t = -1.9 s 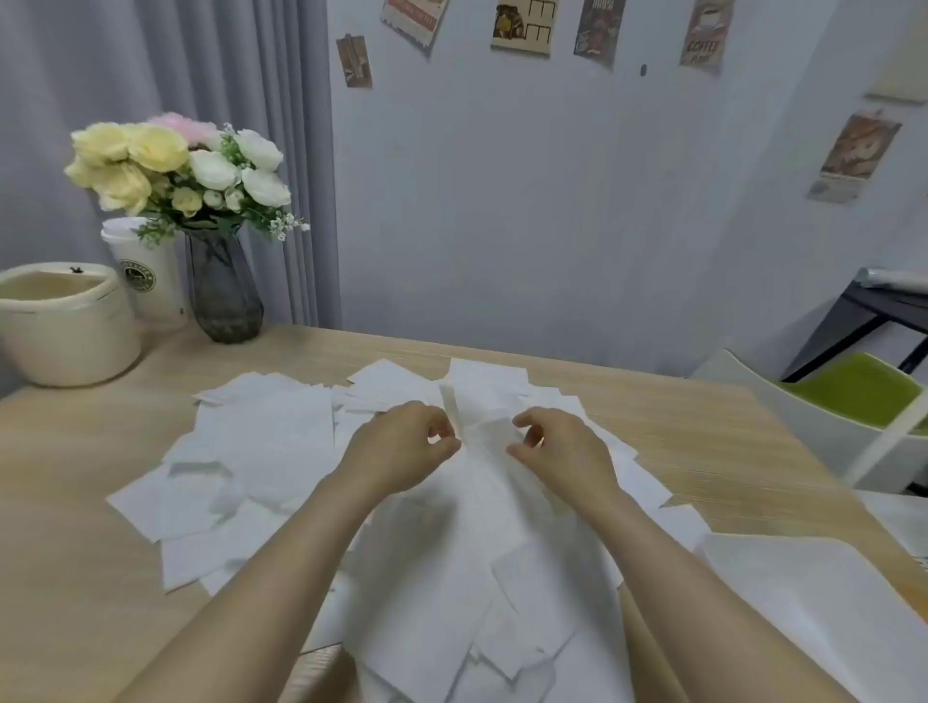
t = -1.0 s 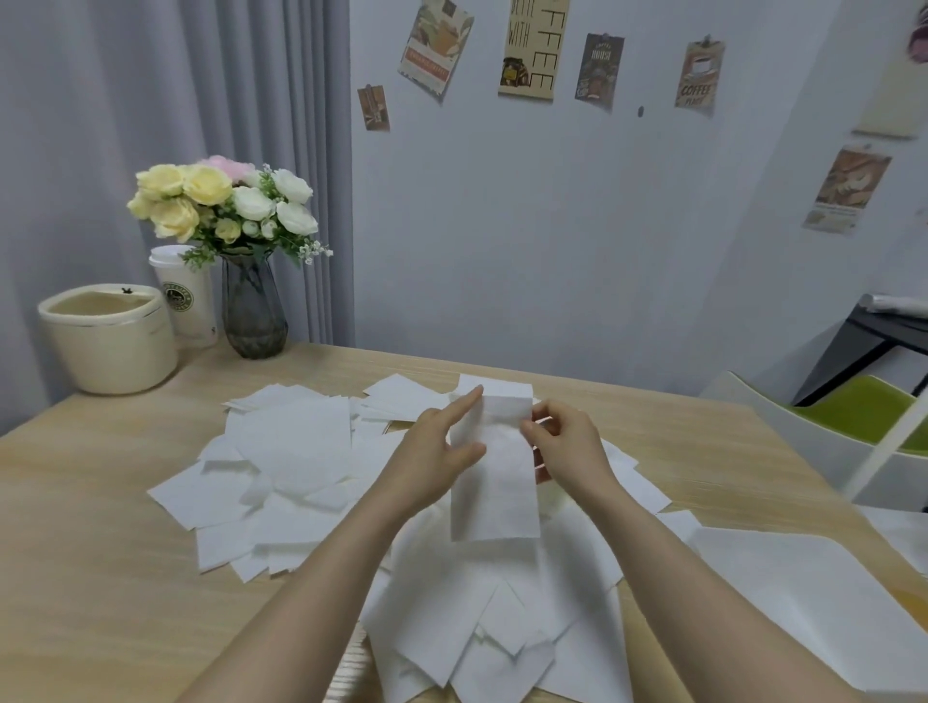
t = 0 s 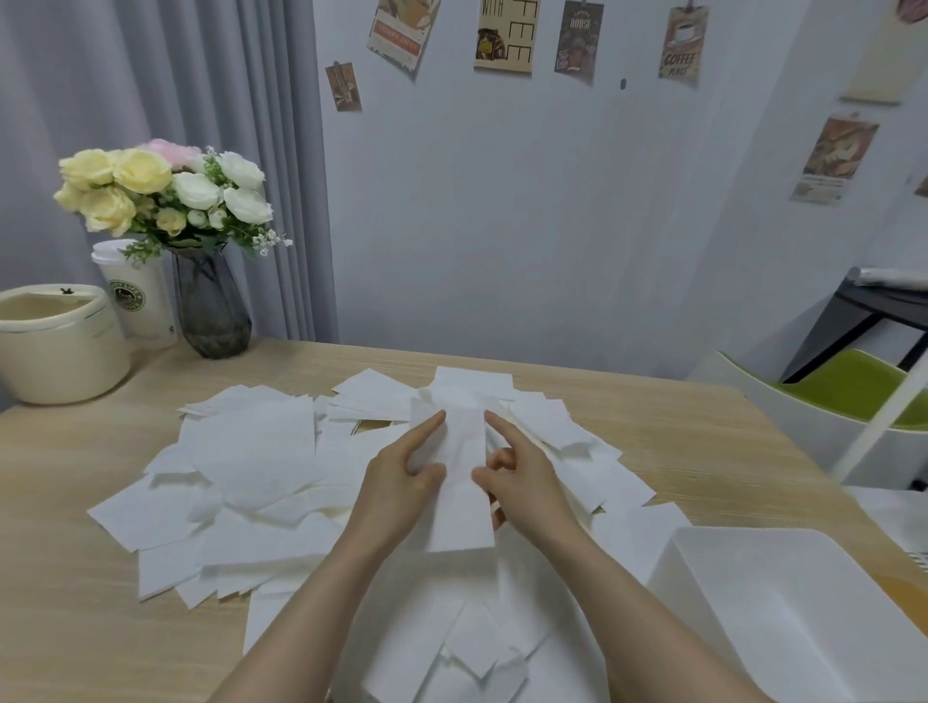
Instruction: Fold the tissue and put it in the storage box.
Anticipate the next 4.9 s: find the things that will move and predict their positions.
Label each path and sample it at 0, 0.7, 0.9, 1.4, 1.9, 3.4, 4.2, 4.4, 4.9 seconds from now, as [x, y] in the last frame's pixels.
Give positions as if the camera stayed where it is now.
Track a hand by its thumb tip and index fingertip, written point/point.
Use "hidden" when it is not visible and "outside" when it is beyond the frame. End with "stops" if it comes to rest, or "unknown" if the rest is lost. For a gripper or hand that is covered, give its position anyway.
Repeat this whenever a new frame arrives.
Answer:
white folded tissue: [455, 481] [429, 476] [426, 480] [425, 475] [424, 505] hidden hidden hidden hidden
white folded tissue: hidden [491, 436] [506, 427] [527, 391] [473, 499] [439, 509] [428, 540] [426, 546] [425, 536]
white folded tissue: hidden hidden hidden hidden hidden [484, 424] [476, 496] [472, 515] [479, 519]
left hand: [435, 463]/[443, 408] [412, 458]/[413, 408] [408, 459]/[389, 409] [405, 444]/[413, 447] [415, 459]/[439, 472] [412, 476]/[432, 485] [403, 482]/[423, 477] [423, 493]/[427, 480] [425, 492]/[448, 493]
right hand: [480, 471]/[482, 409] [498, 464]/[502, 421] [537, 455]/[517, 437] [542, 382]/[529, 391] [490, 456]/[482, 461] [526, 449]/[517, 439] [484, 527]/[489, 504] [469, 543]/[472, 525] [505, 501]/[495, 496]

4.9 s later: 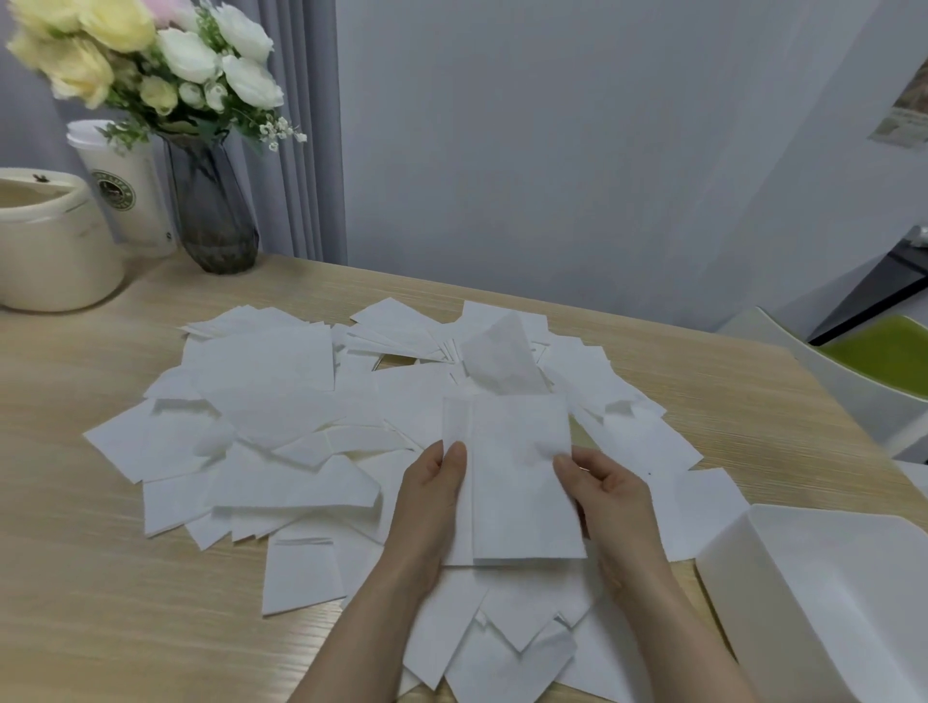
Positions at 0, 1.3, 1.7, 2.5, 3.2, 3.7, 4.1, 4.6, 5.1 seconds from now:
white folded tissue: [522, 477] [506, 472] [506, 499] [536, 447] [843, 556] [872, 595] [839, 591] [804, 601] [805, 618]
left hand: [460, 443]/[487, 445] [523, 446]/[517, 423] [521, 449]/[525, 445] [498, 423]/[465, 363] [853, 571]/[813, 503] [872, 592]/[880, 551] [881, 604]/[834, 536] [800, 592]/[790, 536] [796, 579]/[781, 524]
right hand: [553, 460]/[542, 454] [519, 458]/[557, 396] [530, 464]/[544, 403] [595, 484]/[590, 442] [913, 569]/[895, 526] outside/[924, 572] [898, 605]/[885, 564] [884, 605]/[864, 554] [882, 634]/[857, 616]

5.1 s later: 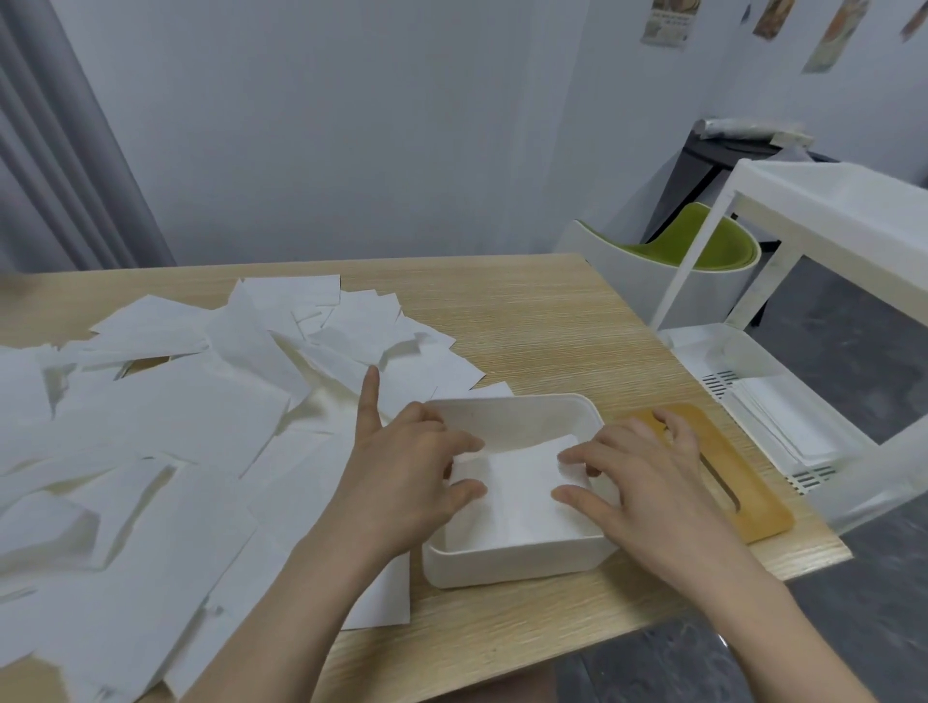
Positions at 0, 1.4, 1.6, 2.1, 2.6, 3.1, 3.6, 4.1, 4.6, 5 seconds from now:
white folded tissue: [519, 493] [493, 504] stops
white folded tissue: hidden [313, 378] [313, 378] [296, 373] [242, 447] [187, 489] [163, 475] [154, 477] [154, 481] [101, 483]
white folded tissue: hidden hidden hidden hidden hidden hidden [226, 352] [213, 338] [179, 429] [140, 473]
left hand: [496, 464]/[495, 419] [204, 457]/[205, 432] [199, 459]/[203, 436] [213, 471]/[213, 445] [152, 441]/[205, 427] [171, 472]/[194, 467] [129, 465]/[156, 457] [125, 470]/[143, 445] [126, 472]/[143, 442] [101, 459]/[148, 449]
right hand: [554, 487]/[557, 476] [315, 405]/[330, 344] [346, 396]/[360, 352] [324, 389]/[315, 391] [272, 419]/[271, 414] [215, 462]/[214, 454] [271, 370]/[282, 339] [279, 362]/[284, 386] [222, 444]/[220, 413] [173, 468]/[167, 479]

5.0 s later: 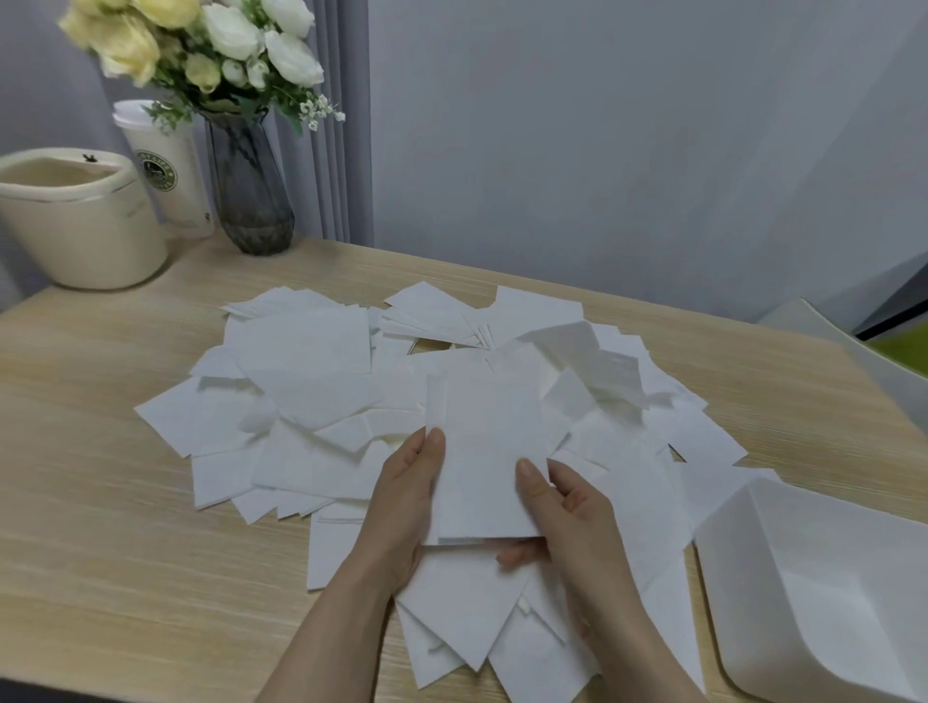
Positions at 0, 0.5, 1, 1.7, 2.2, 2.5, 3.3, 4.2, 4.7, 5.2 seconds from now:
white folded tissue: [493, 458] [476, 458] [475, 458] [482, 461] [480, 458] [476, 457] [469, 456] [434, 468] hidden hidden
white folded tissue: [583, 355] [583, 355] [583, 355] [577, 362] [599, 393] [592, 410] [551, 493] [497, 473] [483, 461] [477, 462]
right hand: [519, 463]/[500, 469] [509, 470]/[487, 466] [509, 473]/[482, 469] [615, 373]/[609, 369] [640, 412]/[647, 413] [617, 434]/[622, 438] [559, 485]/[562, 441] [529, 454]/[541, 418] [513, 440]/[519, 428] [512, 441]/[520, 431]

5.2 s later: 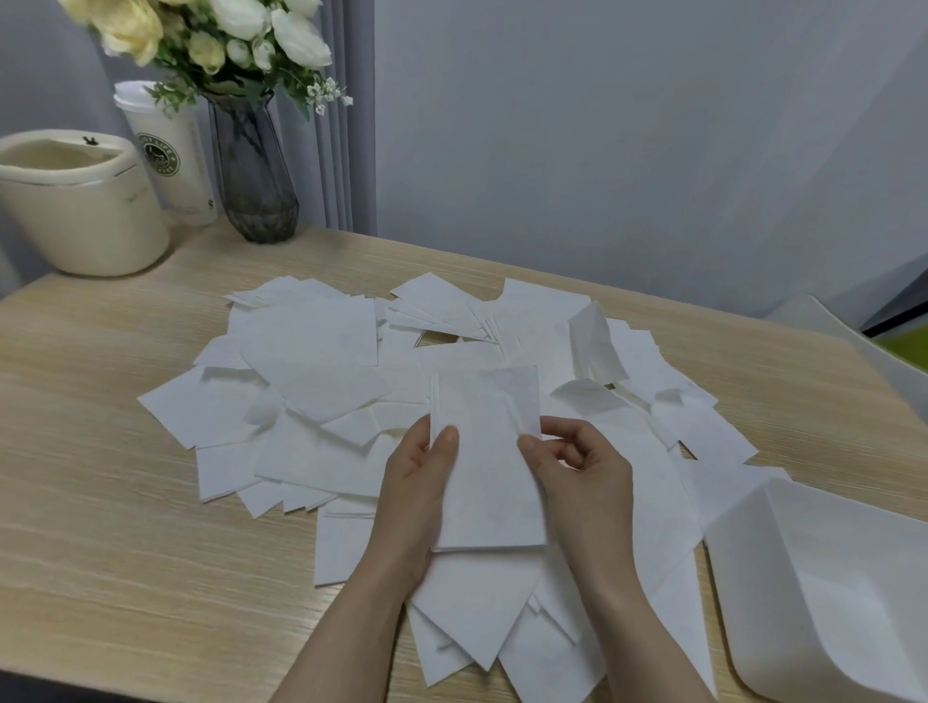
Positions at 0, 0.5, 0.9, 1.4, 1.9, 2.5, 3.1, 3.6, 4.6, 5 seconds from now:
white folded tissue: [489, 458] [490, 457] [488, 459] [489, 413] [560, 419] [867, 535] [869, 610] [851, 628] stops
left hand: [454, 430]/[470, 412] [458, 432]/[472, 409] [481, 435]/[482, 404] [473, 406]/[470, 373] [532, 406]/[517, 338] [842, 534]/[836, 478] [878, 579]/[857, 585] [899, 581]/[857, 580] [529, 471]/[542, 447] [509, 461]/[518, 433]
right hand: [524, 437]/[532, 427] [525, 432]/[537, 415] [521, 442]/[536, 388] [517, 485]/[557, 430] [637, 458]/[640, 411] outside outside outside [600, 468]/[630, 402] [560, 352]/[568, 324]

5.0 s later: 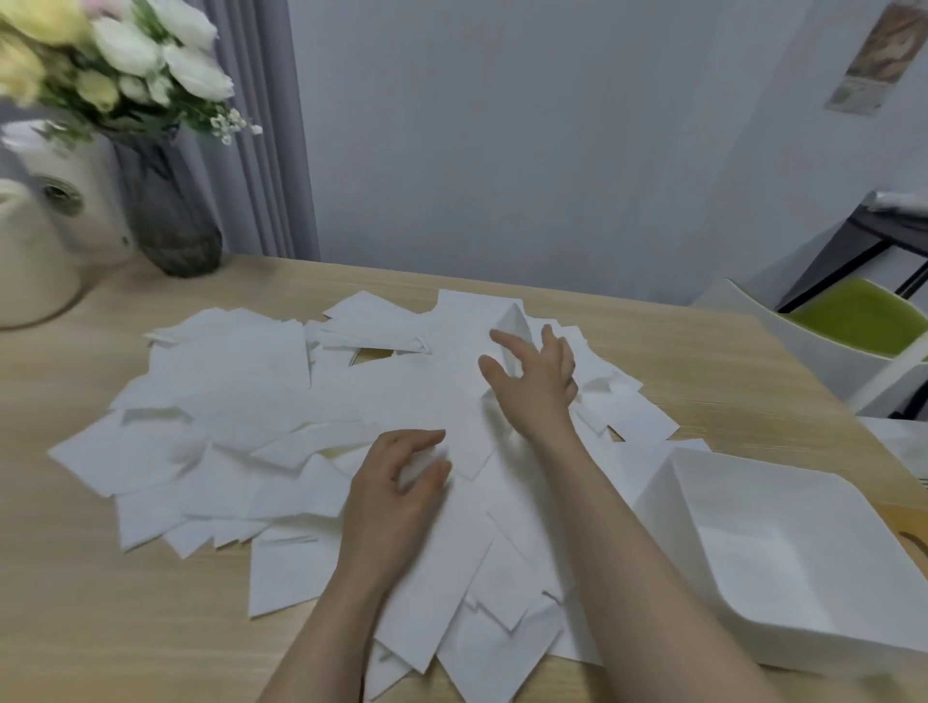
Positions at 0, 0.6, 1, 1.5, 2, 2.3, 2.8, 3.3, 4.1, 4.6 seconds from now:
white folded tissue: [510, 333] [472, 415] [454, 465] [427, 482] [400, 483] [402, 483] [408, 478] [382, 488] hidden hidden
white folded tissue: hidden hidden hidden hidden [476, 421] [467, 420] [493, 426] [432, 455] [408, 464] [391, 449]
left hand: [442, 465]/[446, 436] [424, 400]/[457, 405] [431, 458]/[427, 411] [401, 477]/[396, 429] [372, 479]/[380, 445] [374, 479]/[381, 445] [372, 471]/[386, 446] [369, 453]/[395, 445] [378, 454]/[392, 439] [357, 448]/[370, 426]
right hand: [483, 355]/[490, 327] [471, 514]/[465, 462] [486, 518]/[488, 505] [479, 504]/[488, 442] [487, 441]/[513, 408] [469, 389]/[488, 385] [535, 436]/[530, 445] [468, 474]/[448, 463] [440, 492]/[419, 478] [510, 501]/[504, 475]

